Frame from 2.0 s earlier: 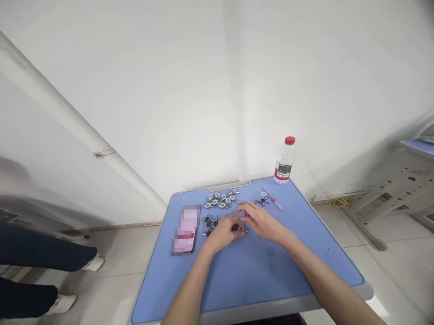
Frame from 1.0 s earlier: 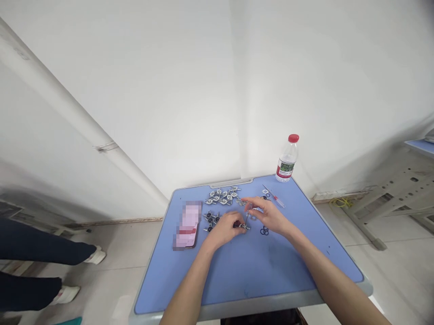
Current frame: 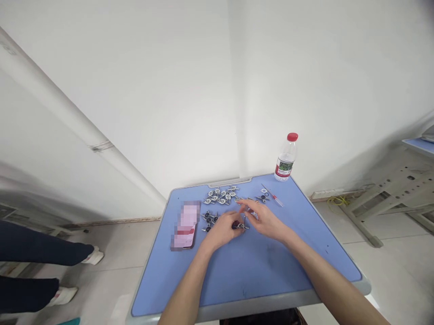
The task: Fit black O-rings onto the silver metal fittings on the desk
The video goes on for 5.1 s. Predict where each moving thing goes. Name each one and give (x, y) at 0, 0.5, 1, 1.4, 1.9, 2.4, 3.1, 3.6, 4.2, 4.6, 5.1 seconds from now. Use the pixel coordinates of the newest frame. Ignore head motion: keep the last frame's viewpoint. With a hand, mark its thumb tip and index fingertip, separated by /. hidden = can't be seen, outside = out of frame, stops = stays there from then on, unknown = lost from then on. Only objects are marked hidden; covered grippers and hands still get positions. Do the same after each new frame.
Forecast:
small thin screwdriver: (244, 216) (249, 212) (248, 214) (247, 216) (246, 218) (254, 220) (244, 219) (242, 218) (242, 218) (243, 217) (247, 216)
right hand: (247, 213)/(236, 203) (252, 207)/(242, 203) (246, 223)/(244, 226) (246, 224)/(245, 227) (249, 217)/(243, 219) (249, 201)/(249, 210) (244, 211)/(243, 217) (245, 214)/(239, 210) (245, 215)/(235, 205) (248, 212)/(237, 202) (247, 223)/(245, 227)

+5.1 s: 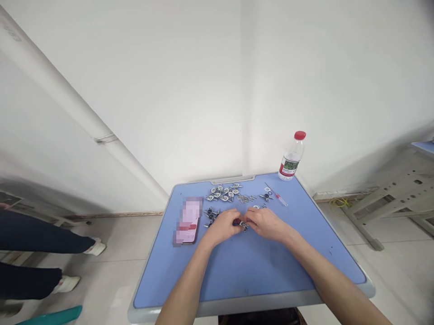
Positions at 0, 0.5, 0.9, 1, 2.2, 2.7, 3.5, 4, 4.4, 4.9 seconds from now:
small thin screwdriver: (251, 214) (255, 214) (259, 213) (261, 218) hidden (244, 218) (246, 216) (248, 214) hidden hidden
right hand: (249, 221)/(247, 225) (251, 222)/(249, 228) (253, 201)/(251, 210) (254, 200)/(252, 209) (247, 214)/(239, 208) (246, 215)/(240, 213) (250, 213)/(238, 205) (251, 210)/(241, 203) (248, 221)/(246, 224) (253, 216)/(252, 219)

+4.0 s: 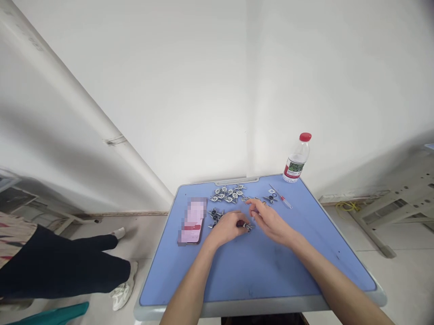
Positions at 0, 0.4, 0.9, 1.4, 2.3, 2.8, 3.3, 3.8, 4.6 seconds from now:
small thin screwdriver: (252, 215) hidden hidden hidden (261, 220) (251, 217) hidden hidden hidden
right hand: (255, 211)/(245, 204) (252, 222)/(250, 226) (258, 217)/(256, 221) (276, 205)/(274, 209) (259, 202)/(258, 213) (251, 210)/(250, 215) (249, 216)/(246, 213) (250, 214)/(242, 207) (251, 216)/(240, 202)

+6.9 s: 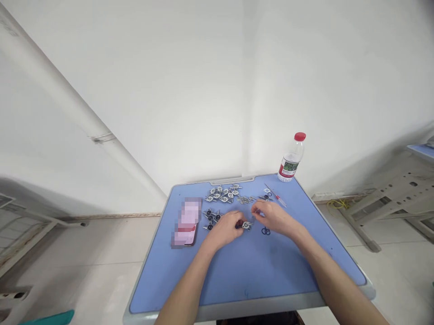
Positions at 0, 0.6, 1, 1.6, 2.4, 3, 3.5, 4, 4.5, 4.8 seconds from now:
right hand: (257, 213)/(254, 216) (271, 206)/(269, 210) (267, 206)/(264, 210) (258, 212)/(259, 219) (250, 225)/(245, 224) (250, 223)/(245, 223) (251, 223)/(248, 223) (258, 224)/(255, 228) (270, 223)/(269, 224) (272, 226)/(271, 226)

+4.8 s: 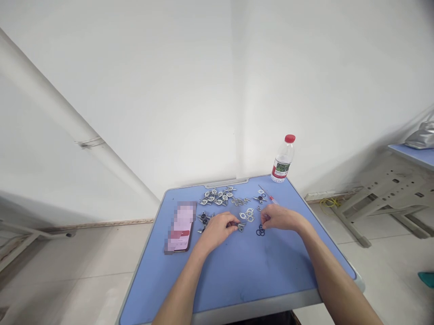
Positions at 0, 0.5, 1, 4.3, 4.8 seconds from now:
black O-ring: (261, 226) (242, 224) (239, 226) hidden hidden
left hand: (235, 227)/(241, 226) (236, 229)/(240, 227) (236, 230)/(240, 228) (218, 213)/(220, 215) (210, 205)/(220, 200)
right hand: (266, 227)/(265, 227) (245, 225)/(246, 227) (252, 205)/(251, 207) (267, 274)/(256, 274) (255, 205)/(249, 205)

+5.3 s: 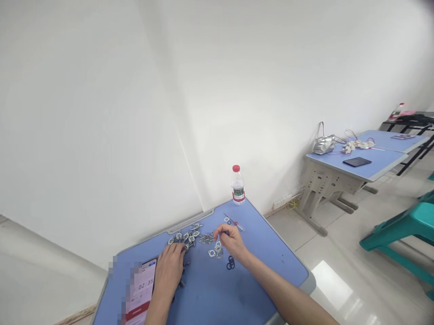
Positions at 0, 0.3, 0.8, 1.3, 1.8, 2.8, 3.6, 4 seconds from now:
small thin screwdriver: (224, 233) (225, 233) (229, 230) (225, 232) (227, 247) (216, 259) (210, 272) (210, 269)
silver metal fitting: hidden hidden (189, 261) (209, 278) stops
left hand: (183, 250)/(186, 248) (182, 252)/(186, 252) (184, 261)/(188, 263) (203, 278)/(207, 281) (212, 287)/(212, 276) stops
right hand: (223, 237)/(215, 240) (223, 237)/(217, 241) (225, 234)/(221, 233) (219, 231)/(218, 231) (221, 228)/(220, 235) (213, 239)/(215, 250) (208, 257)/(211, 267) (209, 255)/(211, 264)

